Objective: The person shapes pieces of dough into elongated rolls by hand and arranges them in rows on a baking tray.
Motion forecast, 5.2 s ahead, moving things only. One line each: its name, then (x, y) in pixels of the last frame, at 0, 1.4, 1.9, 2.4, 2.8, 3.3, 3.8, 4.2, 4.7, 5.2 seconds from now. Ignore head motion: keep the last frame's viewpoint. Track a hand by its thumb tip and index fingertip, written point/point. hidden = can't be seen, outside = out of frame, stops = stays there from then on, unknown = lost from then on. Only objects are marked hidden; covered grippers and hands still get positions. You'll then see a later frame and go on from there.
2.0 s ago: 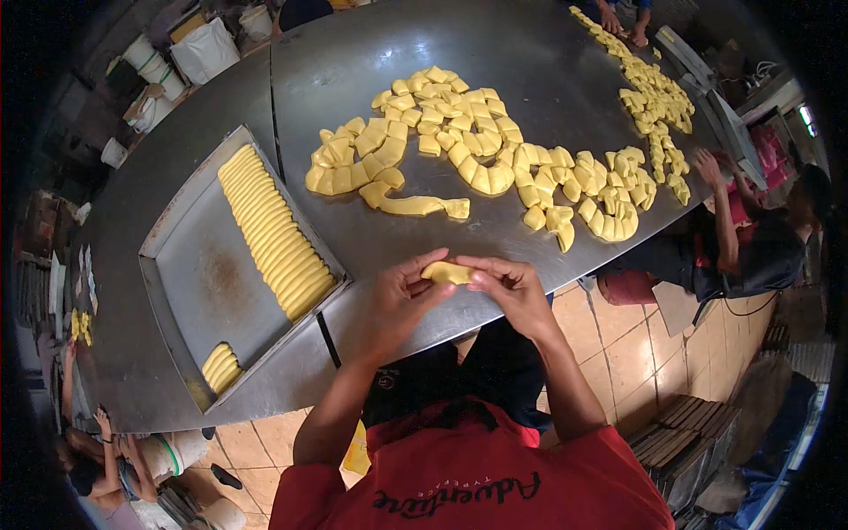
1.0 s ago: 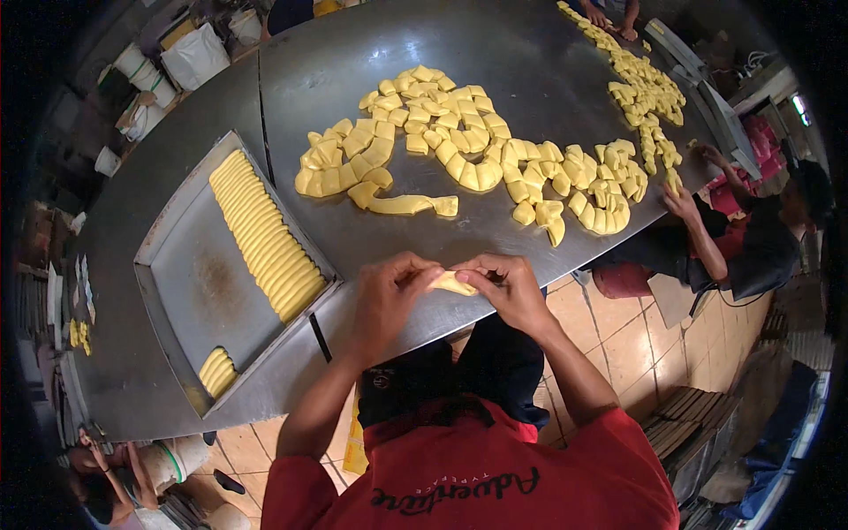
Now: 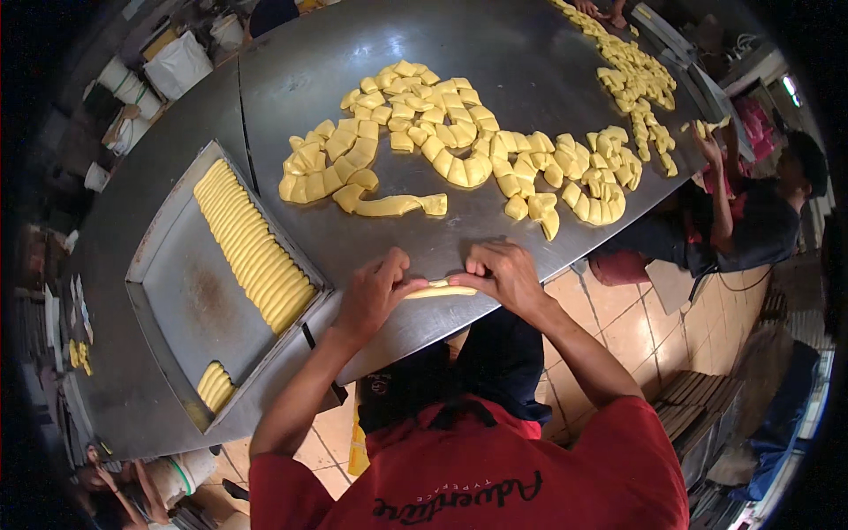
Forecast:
yellow dough roll: (440, 290) (443, 290) (440, 288) (440, 279) (440, 275) (437, 260) (427, 254) stops
yellow dough roll: (396, 205) (396, 205) (396, 205) (396, 205) (396, 205) (396, 205) (415, 199) (425, 213) (483, 186) (471, 241)
left hand: (422, 286)/(398, 267) (445, 287)/(422, 265) (437, 283)/(402, 265) (432, 275)/(393, 260) (419, 269)/(391, 262) (423, 275)/(420, 256) (393, 274)/(383, 238) (394, 245)/(383, 214) (475, 215)/(471, 198) (446, 249)/(448, 238)
right hand: (458, 279)/(480, 269) (448, 286)/(466, 276) (443, 283)/(471, 268) (442, 269)/(473, 256) (450, 262)/(478, 251) (447, 273)/(436, 252) (381, 212)/(379, 193) (440, 208)/(437, 208) (491, 181)/(498, 163) (477, 236)/(486, 201)

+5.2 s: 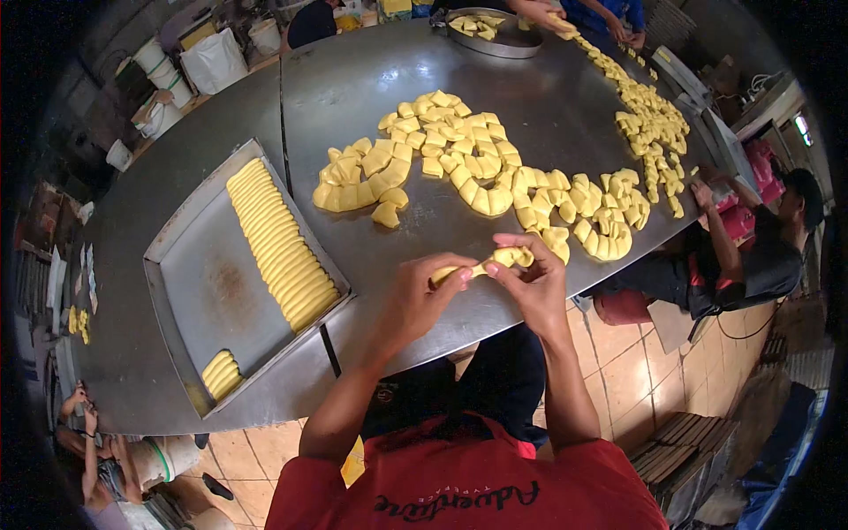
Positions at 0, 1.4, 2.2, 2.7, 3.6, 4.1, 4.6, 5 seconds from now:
yellow dough roll: (488, 264) (467, 289) (482, 285) (471, 293) (462, 312) (450, 315) stops
left hand: (465, 268)/(467, 259) (463, 294)/(461, 275) (465, 290)/(457, 269) (455, 294)/(463, 273) (456, 311)/(455, 300) (445, 316)/(442, 309) (442, 322)/(427, 310) (432, 321)/(412, 301)
right hand: (495, 258)/(505, 228) (477, 300)/(474, 275) (480, 298)/(483, 269) (483, 297)/(479, 274) (465, 311)/(462, 294) (465, 317)/(460, 306) (458, 323)/(464, 311) (484, 325)/(495, 317)

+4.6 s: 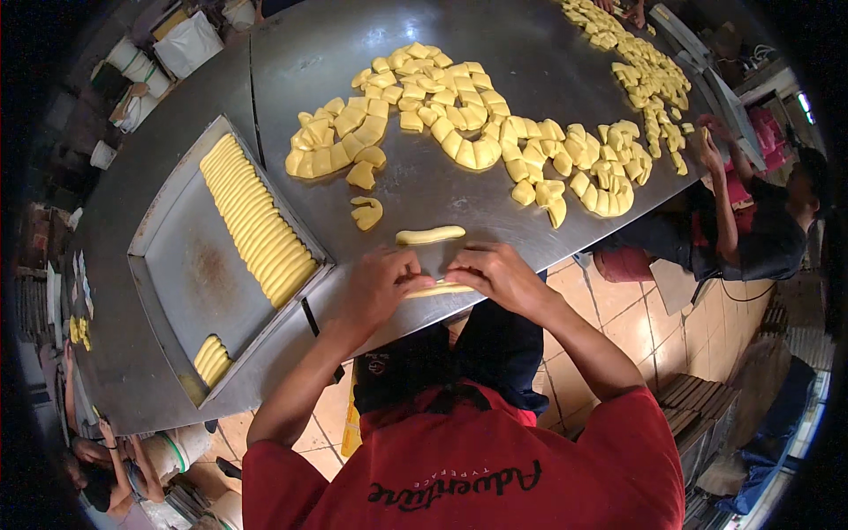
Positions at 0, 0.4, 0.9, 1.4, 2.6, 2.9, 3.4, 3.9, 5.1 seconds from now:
yellow dough roll: (440, 289) (440, 282) (449, 281) (441, 281) (431, 276) (429, 275) (426, 266) (418, 246) (425, 242)
left hand: (431, 286)/(415, 274) (420, 286)/(398, 266) (424, 284)/(403, 259) (429, 273)/(404, 252) (422, 269)/(389, 254) (420, 263)/(388, 253) (420, 276)/(418, 264) (420, 247)/(418, 217) (397, 284)/(366, 247)
right hand: (448, 287)/(454, 274) (476, 288)/(489, 279) (466, 282)/(485, 270) (465, 266)/(496, 260) (455, 267)/(487, 257) (461, 263)/(494, 254) (463, 271)/(459, 254) (444, 247)/(440, 219) (375, 228)/(372, 206)

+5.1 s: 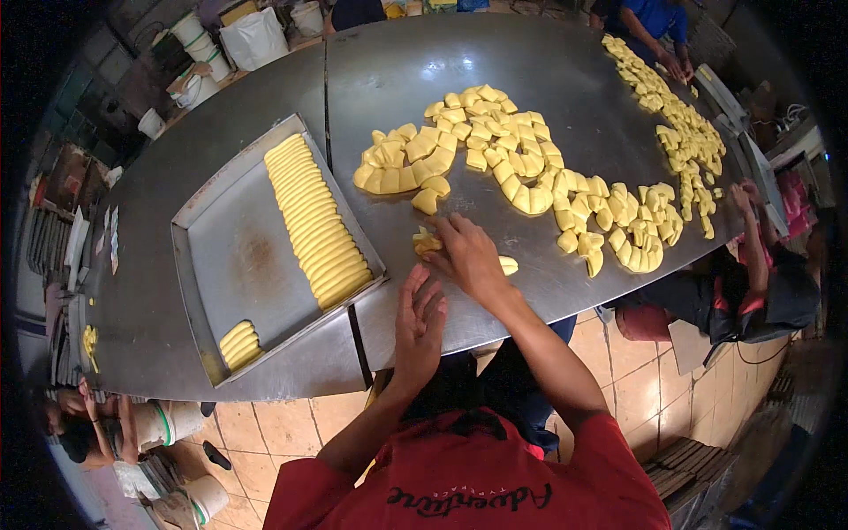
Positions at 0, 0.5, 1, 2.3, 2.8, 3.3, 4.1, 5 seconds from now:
yellow dough roll: (427, 244) (464, 280) (498, 288) (501, 291) (499, 321) (487, 315) (492, 311) (492, 310)
left hand: (445, 305)/(421, 267) (442, 275)/(454, 265) (484, 280)/(487, 264) (489, 300)/(497, 279) (478, 320)/(482, 309) (473, 310)/(467, 305) (472, 309)/(455, 290) (477, 312)/(456, 291)
right hand: (431, 251)/(433, 231) (469, 297)/(463, 266) (498, 301)/(502, 280) (505, 301)/(504, 280) (500, 317)/(496, 307) (493, 310)/(493, 298) (507, 320)/(525, 314) (510, 309)/(529, 304)

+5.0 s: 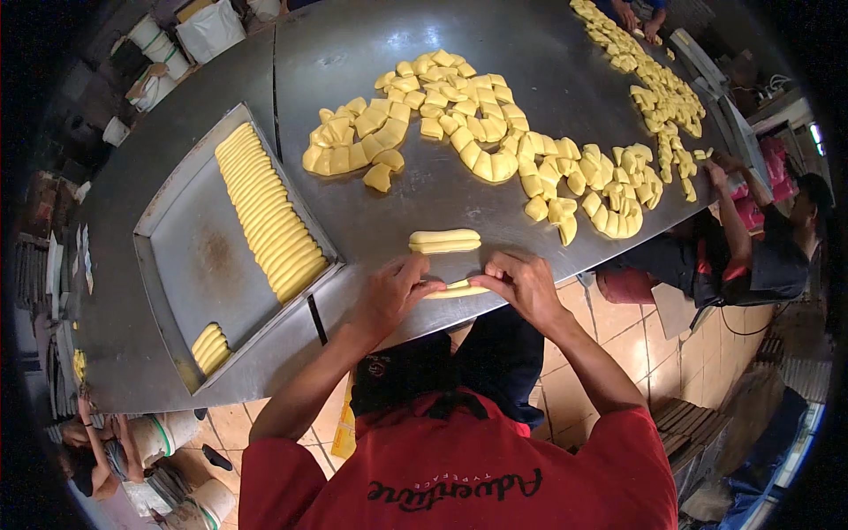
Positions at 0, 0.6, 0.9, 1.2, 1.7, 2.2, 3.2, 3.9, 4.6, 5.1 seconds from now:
yellow dough roll: (444, 236) (444, 236) (444, 236) (444, 236) (444, 236) (444, 236) (444, 236) (191, 312) (202, 319) (196, 318)
yellow dough roll: (445, 246) (445, 246) (445, 246) (445, 246) (445, 246) (445, 246) (439, 248) (192, 322) (203, 328) (199, 326)
yellow dough roll: (456, 289) (453, 287) (452, 283) (451, 280) (450, 276) (444, 254) (441, 258) (191, 331) (205, 336) (202, 334)
left hand: (441, 291)/(417, 271) (449, 282)/(416, 264) (451, 277)/(412, 255) (447, 276)/(406, 253) (430, 268)/(403, 258) (424, 265)/(423, 243) (433, 239)/(426, 221) (189, 327)/(183, 315) (194, 338)/(184, 319) (202, 323)/(180, 301)
right hand: (477, 284)/(497, 277) (464, 277)/(494, 267) (459, 271)/(492, 262) (458, 273)/(491, 263) (474, 261)/(497, 256) (470, 265)/(463, 248) (463, 241)/(465, 232) (212, 301)/(202, 291) (222, 305)/(218, 302) (215, 309)/(211, 293)

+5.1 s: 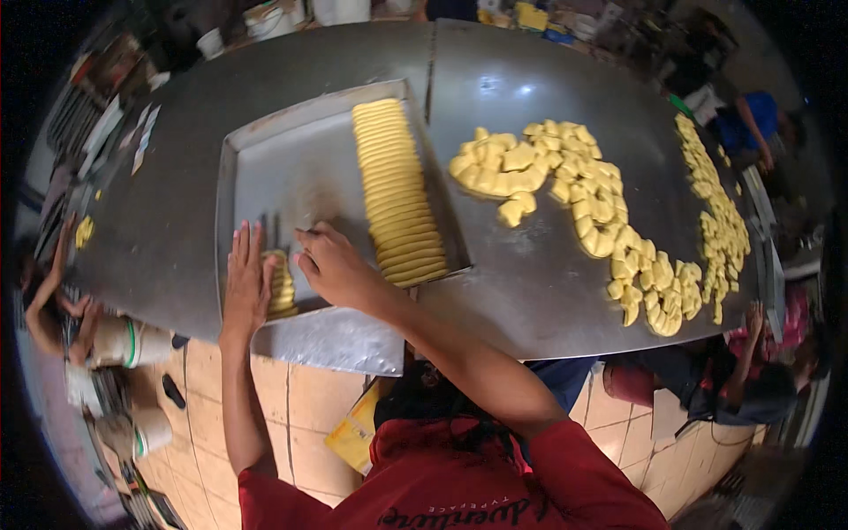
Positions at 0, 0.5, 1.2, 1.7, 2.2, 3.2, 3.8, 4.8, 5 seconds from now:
yellow dough piece: (523, 203) (531, 203) (580, 265) (557, 298) (558, 304) (534, 326) stops
left hand: (269, 258)/(254, 225) (378, 264)/(376, 241) (513, 280)/(518, 256) (554, 297)/(553, 280) (557, 310)/(566, 295) (531, 322)/(530, 311) (525, 314)/(520, 284) (539, 307)/(532, 280) (537, 318)/(527, 291)
right hand: (300, 252)/(301, 234) (540, 201)/(547, 199) (575, 267)/(580, 251) (564, 309)/(568, 286) (565, 316)/(569, 298) (547, 322)/(548, 317) (557, 321)/(574, 323) (561, 314)/(581, 320) (558, 326)/(571, 327)

